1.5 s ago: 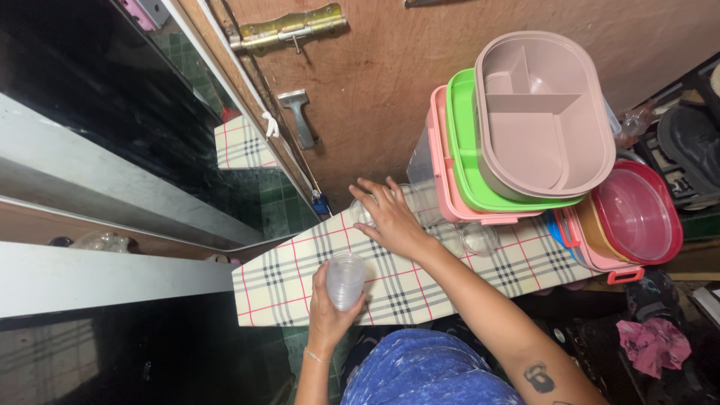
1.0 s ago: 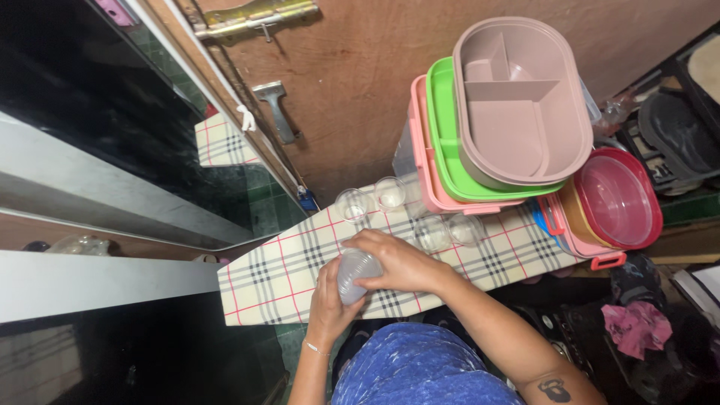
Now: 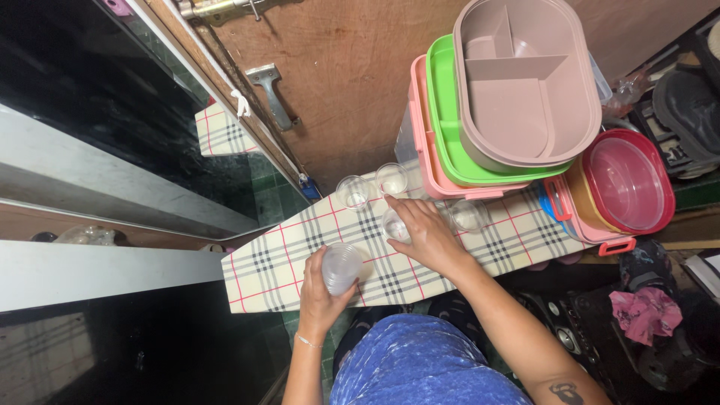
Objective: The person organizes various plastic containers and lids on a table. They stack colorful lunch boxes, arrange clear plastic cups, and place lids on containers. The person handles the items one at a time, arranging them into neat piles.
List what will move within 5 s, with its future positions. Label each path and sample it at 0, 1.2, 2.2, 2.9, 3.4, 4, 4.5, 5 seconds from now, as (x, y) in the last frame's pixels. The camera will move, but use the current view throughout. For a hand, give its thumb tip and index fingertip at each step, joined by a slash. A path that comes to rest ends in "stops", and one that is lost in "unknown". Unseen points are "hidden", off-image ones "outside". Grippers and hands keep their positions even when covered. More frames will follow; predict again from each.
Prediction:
stack of clear plastic cups: (341, 268) (326, 272) (331, 264) (277, 288) (288, 275) (274, 253) (259, 265) (253, 278)
clear plastic cup: hidden hidden hidden hidden hidden hidden (277, 197) (306, 205)
left hand: (356, 282)/(323, 245) (345, 281)/(306, 251) (345, 285)/(313, 250) (302, 287)/(253, 275) (312, 277)/(265, 258) (297, 265)/(250, 239) (283, 267)/(235, 251) (279, 276)/(228, 266)
right hand: (391, 242)/(388, 195) (354, 257)/(342, 217) (335, 279)/(311, 226) (317, 262)/(286, 224) (306, 252)/(287, 214) (286, 268)/(253, 238) (289, 216)/(260, 175) (309, 223)/(284, 188)

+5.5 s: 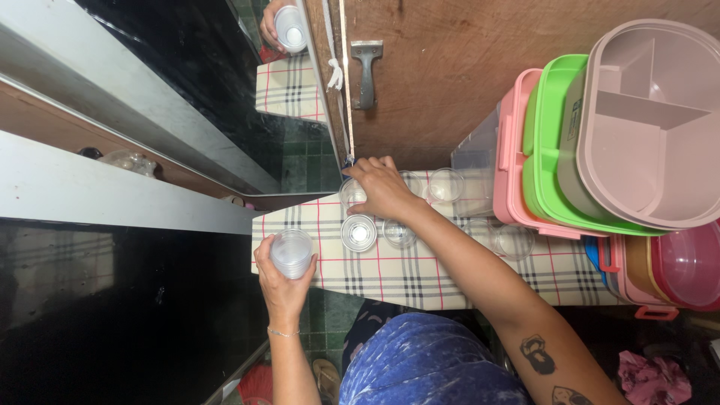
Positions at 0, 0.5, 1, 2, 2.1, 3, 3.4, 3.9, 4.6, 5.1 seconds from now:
stack of clear plastic cups: (291, 253) (348, 288) (456, 307) (446, 311) (444, 310) (453, 311) (452, 311) (453, 310) (459, 309) (400, 298)
clear plastic cup: hidden hidden hidden (495, 281) (502, 286) (523, 279) (527, 279) (527, 284) stops
left hand: (317, 257)/(272, 234) (368, 294)/(329, 269) (459, 325)/(446, 285) (457, 328)/(442, 291) (456, 328)/(442, 291) (463, 329)/(452, 290) (463, 328)/(451, 290) (465, 328)/(454, 287) (465, 327)/(455, 283) (415, 314)/(398, 274)
right hand: (353, 215)/(345, 172) (363, 314)/(354, 263) (445, 332)/(463, 282) (480, 293)/(505, 263) (492, 300)/(519, 270) (508, 283)/(545, 266) (509, 281)/(551, 266) (501, 293)/(565, 260) (460, 322)/(479, 282) (465, 308)/(495, 268)

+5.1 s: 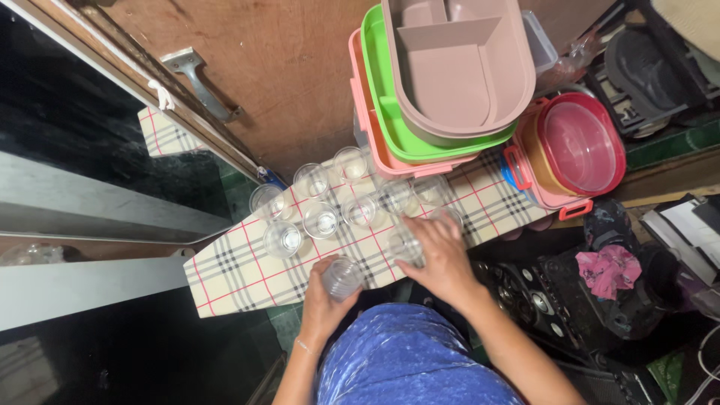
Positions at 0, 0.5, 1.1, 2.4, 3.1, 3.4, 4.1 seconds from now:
stack of clear plastic cups: (342, 278) (347, 275) (363, 272) (309, 284) (331, 276) (341, 276) (297, 300)
clear plastic cup: (405, 244) (406, 237) (404, 229) stops
left hand: (361, 286)/(331, 257) (366, 286)/(337, 258) (379, 288)/(353, 253) (333, 286)/(293, 272) (353, 288)/(284, 253) (366, 288)/(311, 261) (321, 299)/(271, 293)
right hand: (397, 261)/(404, 214) (394, 257)/(402, 211) (362, 286)/(361, 246) (370, 270)/(361, 230) (344, 296)/(334, 250) (347, 298)/(334, 249) (331, 280)/(321, 234)

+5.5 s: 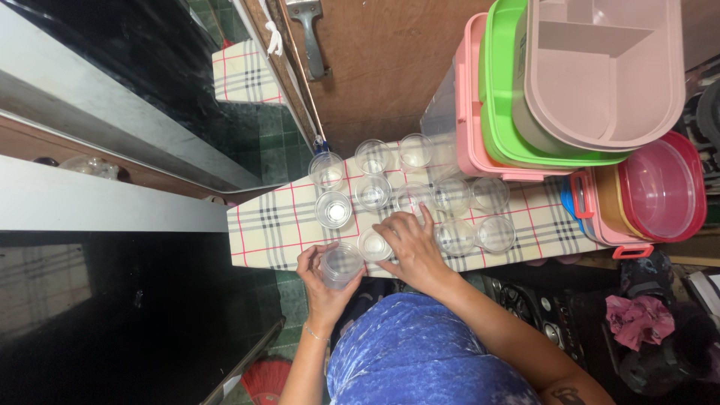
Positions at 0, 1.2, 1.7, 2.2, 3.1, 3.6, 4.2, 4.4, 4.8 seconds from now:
stack of clear plastic cups: (340, 264) (282, 283) (285, 287) (333, 281) (542, 274) (525, 289) (524, 295) (540, 286) (572, 281)
clear plastic cup: hidden hidden hidden hidden (619, 249) (539, 197) stops
left hand: (363, 271)/(315, 247) (307, 280)/(254, 274) (310, 284)/(248, 278) (359, 291)/(289, 260) (561, 297)/(539, 245) (548, 311)/(516, 264) (547, 315)/(517, 272) (561, 306)/(530, 260) (567, 303)/(551, 258)
right hand: (381, 263)/(375, 226) (337, 271)/(326, 225) (337, 270)/(323, 236) (357, 287)/(353, 240) (606, 264)/(634, 218) (527, 215)/(558, 168) (521, 220)/(552, 172) (546, 244)/(555, 211) (582, 302)/(571, 250)

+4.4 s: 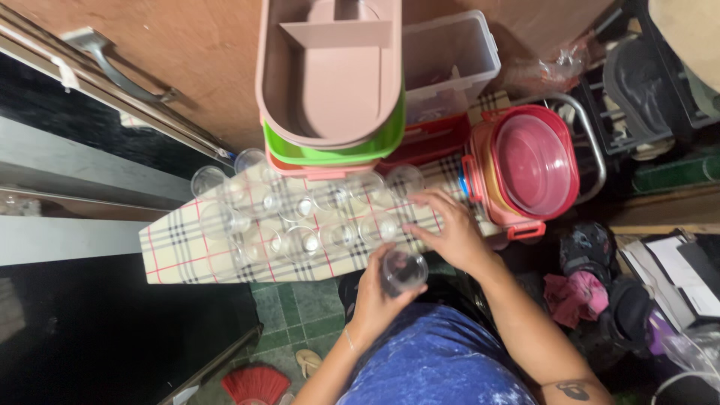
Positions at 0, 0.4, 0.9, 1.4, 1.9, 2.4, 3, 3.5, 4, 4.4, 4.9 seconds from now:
stack of clear plastic cups: (403, 271) (431, 263) (429, 261) (423, 271) (387, 282) (395, 282) (453, 246) (446, 174) (441, 182) stops
clear plastic cup: hidden hidden hidden (451, 236) (420, 220) stops
left hand: (424, 289)/(392, 246) (439, 284)/(416, 242) (435, 280)/(415, 252) (427, 290)/(412, 263) (401, 291)/(383, 269) (411, 291)/(390, 268) (450, 282)/(424, 234) (427, 277)/(405, 242) (430, 276)/(409, 240) (428, 275)/(406, 242) (329, 247)/(313, 227)
right hand: (404, 228)/(409, 194) (437, 284)/(426, 232) (434, 280)/(422, 232) (445, 254)/(440, 210) (412, 239)/(425, 185) (410, 243)/(426, 188) (463, 269)/(462, 210) (440, 194)/(454, 146) (435, 204)/(448, 156) (438, 208)/(450, 163) (357, 231)/(359, 201)

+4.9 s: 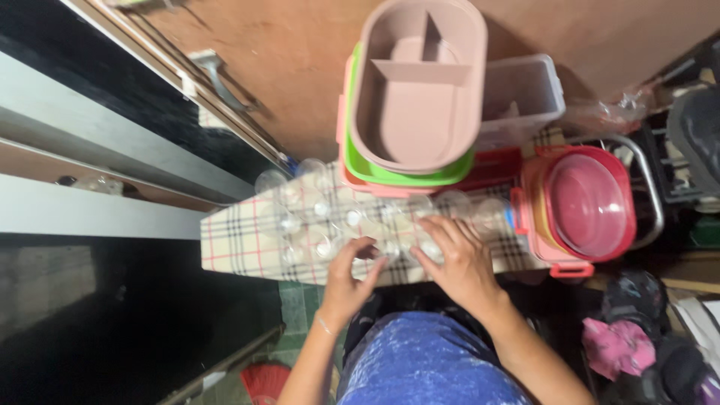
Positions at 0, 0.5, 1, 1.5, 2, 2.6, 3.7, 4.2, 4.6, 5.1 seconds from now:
clear plastic cup: (312, 174) (312, 174) (309, 169) (298, 168) (249, 156) (198, 203) (244, 204) (227, 216) (238, 206) (253, 204)
clear plastic cup: (318, 208) (318, 208) (318, 208) (318, 208) (318, 208) (318, 208) (318, 208) (320, 202) (295, 182) (285, 196)
clear plastic cup: (271, 186) (271, 186) (271, 186) (271, 186) (271, 180) (272, 174) (265, 201) (243, 215) (250, 206) (271, 203)
left hand: (384, 261)/(372, 240) (329, 194)/(301, 148) (323, 182)/(298, 152) (312, 178)/(287, 149) (262, 167)/(231, 139) (219, 214)/(175, 184) (265, 219)/(223, 179) (247, 230)/(202, 196) (250, 224)/(216, 185) (269, 221)/(233, 179)
right hand: (416, 251)/(422, 222) (354, 238)/(360, 215) (345, 232)/(353, 209) (327, 224)/(335, 201) (304, 210)/(306, 189) (271, 190)/(253, 158) (294, 202)/(295, 162) (304, 217)/(294, 178) (270, 207)/(265, 152) (249, 226)/(251, 166)

